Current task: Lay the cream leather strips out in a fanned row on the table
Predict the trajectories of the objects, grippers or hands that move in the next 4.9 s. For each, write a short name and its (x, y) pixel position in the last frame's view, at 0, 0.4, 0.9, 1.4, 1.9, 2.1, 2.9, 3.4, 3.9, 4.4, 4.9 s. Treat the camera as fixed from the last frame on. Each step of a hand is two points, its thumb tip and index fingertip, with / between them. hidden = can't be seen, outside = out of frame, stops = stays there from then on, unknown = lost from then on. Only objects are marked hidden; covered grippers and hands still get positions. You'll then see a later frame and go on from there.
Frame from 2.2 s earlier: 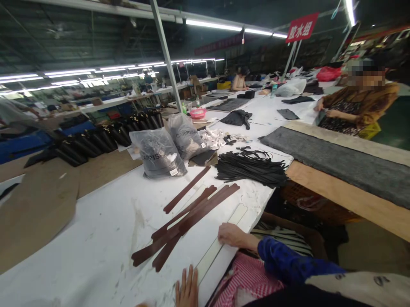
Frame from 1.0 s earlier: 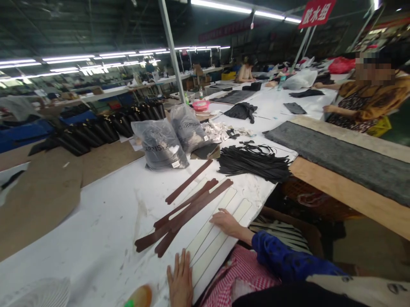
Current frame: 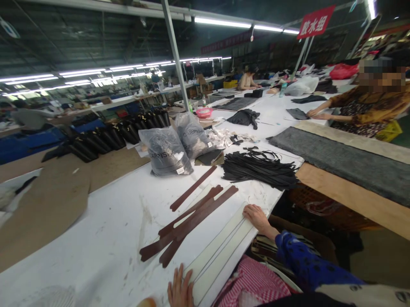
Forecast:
cream leather strip with brown face: (187, 229) (197, 220) (207, 230) (212, 236) stops
cream leather strip with brown face: (187, 223) (187, 223) (187, 223) (187, 223) (182, 226) (189, 222) (204, 222) (206, 228) stops
cream leather strip with brown face: hidden hidden (191, 223) (191, 223) (191, 223) (191, 223) (191, 223) (191, 223) (191, 223) (186, 212) (188, 218)
left hand: (186, 281)/(190, 270) (184, 282)/(185, 266) (182, 282)/(177, 265) (182, 281)/(184, 264) (182, 280)/(182, 265) (182, 280)/(180, 264) (184, 280)/(182, 265) (182, 281)/(178, 265) (180, 267)/(179, 252) stops
right hand: (244, 212)/(244, 212) (212, 211)/(207, 206) (213, 227)/(211, 228) (208, 216)/(205, 214) (199, 212)/(198, 212) (206, 208)/(206, 211) (203, 228)/(198, 227) (193, 237)/(190, 236) (192, 230)/(188, 230) (192, 212)/(187, 207) (197, 208)/(196, 210)

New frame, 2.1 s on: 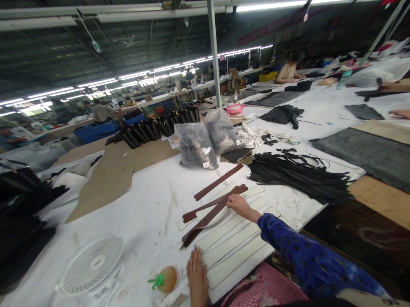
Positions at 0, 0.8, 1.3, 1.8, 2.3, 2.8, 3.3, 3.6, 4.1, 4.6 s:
cream leather strip with brown face: (211, 213) (226, 217) (227, 223) stops
cream leather strip with brown face: (214, 215) (214, 215) (214, 215) (214, 215) (209, 203) (210, 209) (218, 210) (221, 213) stops
left hand: (200, 263)/(199, 249) (201, 264)/(201, 250) (200, 264)/(197, 249) (199, 251)/(199, 238) (199, 252)/(200, 239) (199, 252)/(199, 239) (199, 252)/(199, 239) (199, 251)/(199, 239) (198, 252)/(197, 239) (197, 231)/(195, 226)
right hand: (228, 204)/(228, 207) (223, 223)/(218, 220) (213, 228)/(210, 227) (212, 222)/(209, 221) (214, 205)/(210, 200) (219, 203)/(218, 205) (224, 207)/(223, 209) stops

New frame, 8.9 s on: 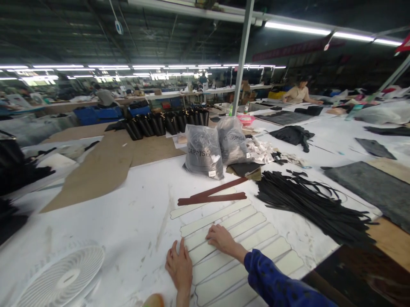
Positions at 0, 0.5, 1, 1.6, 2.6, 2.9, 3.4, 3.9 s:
cream leather strip with brown face: (225, 240) (216, 230) stops
cream leather strip: (221, 228) (217, 225) (211, 219) stops
cream leather strip: (215, 217) (215, 217) (215, 217) (206, 203) (206, 213) stops
cream leather strip with brown face: (212, 199) (212, 199) (213, 197) (201, 203) stops
cream leather strip with brown face: (218, 188) (218, 188) (218, 188) (218, 188) (218, 188) (211, 183) (202, 192) (209, 190)
right hand: (210, 242)/(207, 240) (214, 213)/(213, 215) (211, 199)/(209, 199) (212, 208)/(209, 209) (213, 192)/(210, 188) (203, 184)/(202, 185) (195, 197)/(193, 198) (202, 194)/(200, 195)

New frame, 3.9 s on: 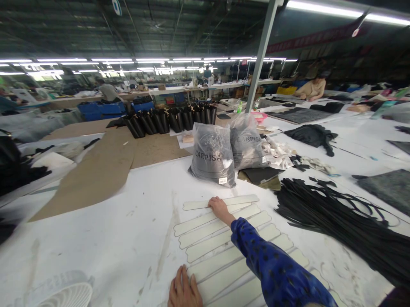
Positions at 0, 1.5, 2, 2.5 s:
cream leather strip with brown face: (220, 202) (210, 206) stops
right hand: (212, 206)/(209, 207) (208, 209)/(201, 208) (236, 201)/(229, 198) (238, 200)/(232, 194)

